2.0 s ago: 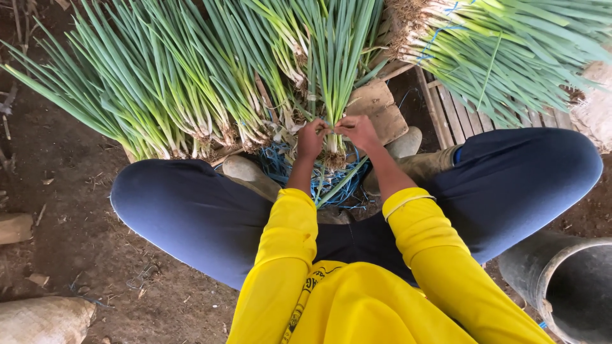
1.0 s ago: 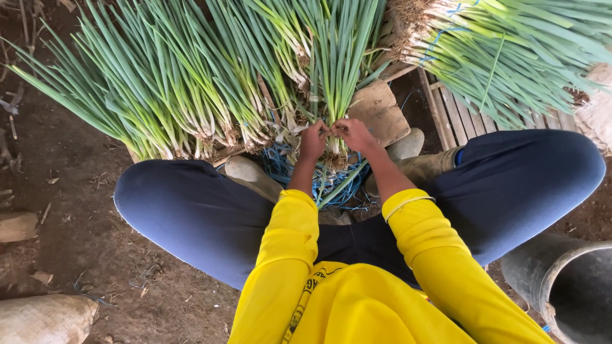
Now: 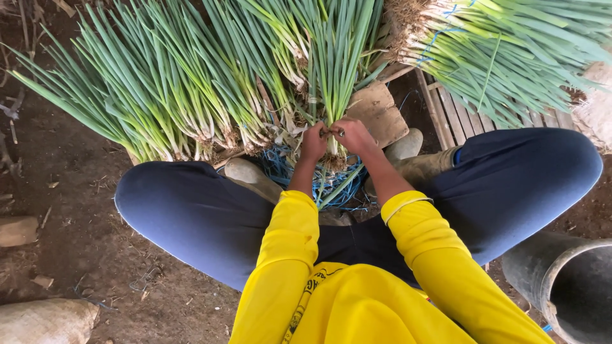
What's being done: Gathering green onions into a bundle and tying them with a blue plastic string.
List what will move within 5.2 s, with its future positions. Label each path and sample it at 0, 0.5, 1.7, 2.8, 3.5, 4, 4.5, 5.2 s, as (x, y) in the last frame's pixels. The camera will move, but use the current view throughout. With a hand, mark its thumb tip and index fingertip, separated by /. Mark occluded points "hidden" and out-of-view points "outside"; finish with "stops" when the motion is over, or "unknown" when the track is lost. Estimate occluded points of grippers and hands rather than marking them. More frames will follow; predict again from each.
bundle of green onions: (338, 78) (337, 78) (340, 78) (342, 79) (345, 73) (342, 77) (321, 72) (337, 92)
left hand: (327, 131)/(325, 133) (327, 130)/(326, 133) (324, 130)/(324, 132) (321, 128)/(319, 130) (309, 116)/(314, 122) (326, 103)/(321, 107) (332, 108)/(312, 113) (337, 137)/(336, 129)
right hand: (333, 131)/(335, 131) (337, 132)/(335, 131) (333, 135)/(337, 133) (344, 135)/(345, 134) (330, 135)/(351, 126) (322, 138)/(344, 128) (322, 169)/(334, 152) (360, 17)/(354, 7)

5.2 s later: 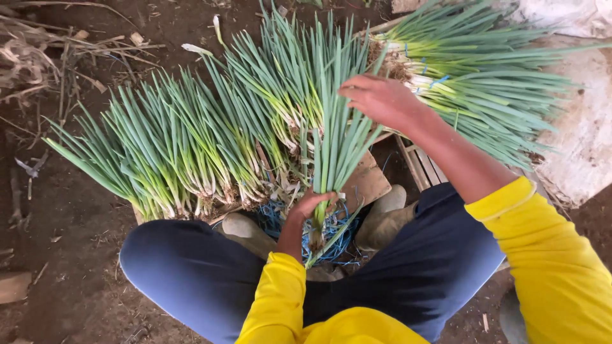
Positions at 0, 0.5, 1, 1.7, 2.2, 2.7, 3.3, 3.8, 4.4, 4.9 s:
bundle of green onions: (332, 156) (324, 154) (313, 158) (317, 158) (311, 156) (313, 155) (309, 158) (310, 156) (272, 117) (431, 98)
left hand: (333, 195)/(332, 187) (327, 195)/(328, 186) (319, 191)/(324, 192) (318, 197)/(324, 199) (315, 193)/(319, 191) (315, 189)/(319, 192) (314, 188)/(317, 190) (317, 184)/(318, 184) (317, 147)/(285, 148) (321, 142)/(315, 125)
right hand: (348, 101)/(344, 94) (330, 100)/(328, 98) (338, 63)/(340, 69) (375, 51)/(376, 55) (379, 65)/(381, 63) (364, 96)/(357, 93) (369, 93)/(369, 99) (373, 76)/(375, 81) (307, 188)/(316, 168) (371, 109)/(387, 114)

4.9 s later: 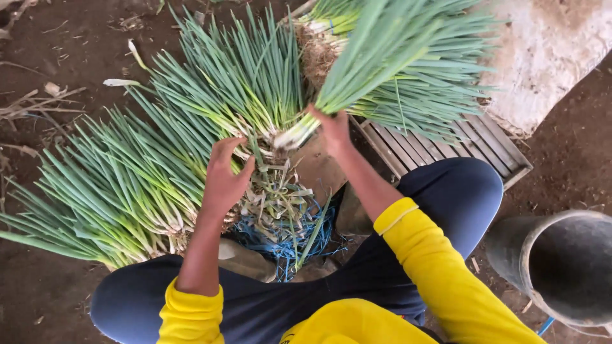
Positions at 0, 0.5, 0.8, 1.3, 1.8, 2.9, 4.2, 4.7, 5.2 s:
bundle of green onions: (359, 72) outside outside outside outside outside outside stops
handful of green onions: hidden hidden hidden hidden hidden hidden (161, 157) (166, 179) (167, 181)
blue plastic string: hidden outside outside (356, 9) outside stops
left hand: (255, 159)/(245, 141) (263, 162)/(255, 150) (256, 165)/(252, 157) (255, 166)/(251, 158) (254, 165)/(253, 159) (254, 163)/(254, 159) (154, 133)/(153, 126) (155, 124)/(155, 119) (159, 112)/(158, 109)
right hand: (301, 102)/(322, 99) outside/(387, 7) outside (372, 3)/(402, 14) (353, 22)/(355, 3) outside (254, 207)/(250, 176) (247, 195)/(255, 188) (244, 163)/(251, 157)

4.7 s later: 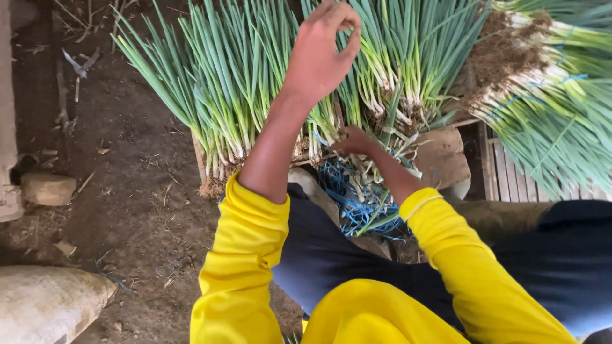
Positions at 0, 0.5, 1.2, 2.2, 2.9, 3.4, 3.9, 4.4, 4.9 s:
handful of green onions: (320, 100) (347, 109) outside (525, 16) (455, 29) (420, 32) (410, 31) (371, 31) (421, 42)
single green onion leaf: hidden hidden hidden (439, 49) (547, 29) (584, 45) (543, 55) (418, 99) (442, 96)
left hand: (352, 37)/(360, 32) (375, 27)/(381, 24) (421, 49)/(374, 60) (413, 80)/(411, 40) (407, 62)/(402, 37) (393, 57)/(382, 29) (392, 49)/(378, 11) (359, 42)/(369, 4) (392, 62)/(404, 26)
right hand: (332, 148)/(339, 145) (366, 120)/(364, 116) (402, 118)/(395, 86) (400, 115)/(404, 103) (486, 85)/(453, 97) (499, 107)/(471, 115) (490, 112)/(468, 121) (411, 138)/(406, 133) (397, 137)/(401, 144)

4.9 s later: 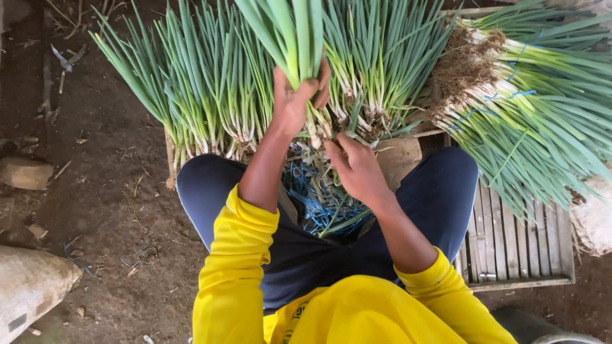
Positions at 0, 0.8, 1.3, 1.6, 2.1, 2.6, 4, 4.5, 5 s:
handful of green onions: (300, 59) (314, 53) (328, 64) (340, 67) (332, 68) (334, 66) (285, 46) (315, 49) (332, 64)
left hand: (319, 77)/(327, 46) (328, 69)/(329, 49) (336, 82)/(346, 60) (344, 85)/(352, 66) (336, 76)/(342, 65) (341, 79)/(328, 71) (298, 61)/(305, 49) (322, 61)/(316, 34) (337, 84)/(348, 57)
right hand: (326, 147)/(332, 154) (335, 167)/(348, 170) (334, 151)/(330, 128) (333, 153)/(330, 141) (336, 160)/(336, 156) (328, 158)/(328, 151) (317, 201)/(321, 198) (340, 179)/(341, 176) (351, 138)/(355, 122)

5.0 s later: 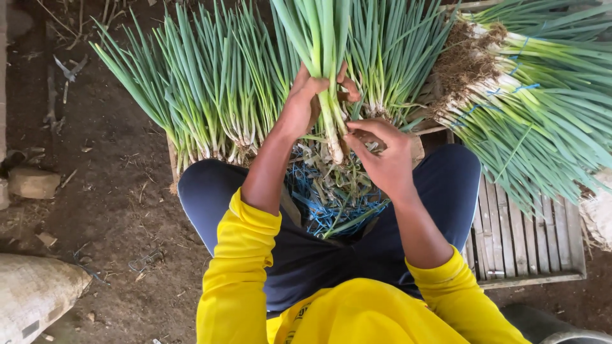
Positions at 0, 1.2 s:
left hand: (330, 85)/(340, 57) (348, 84)/(347, 43)
right hand: (346, 138)/(349, 121) (335, 144)/(342, 133)

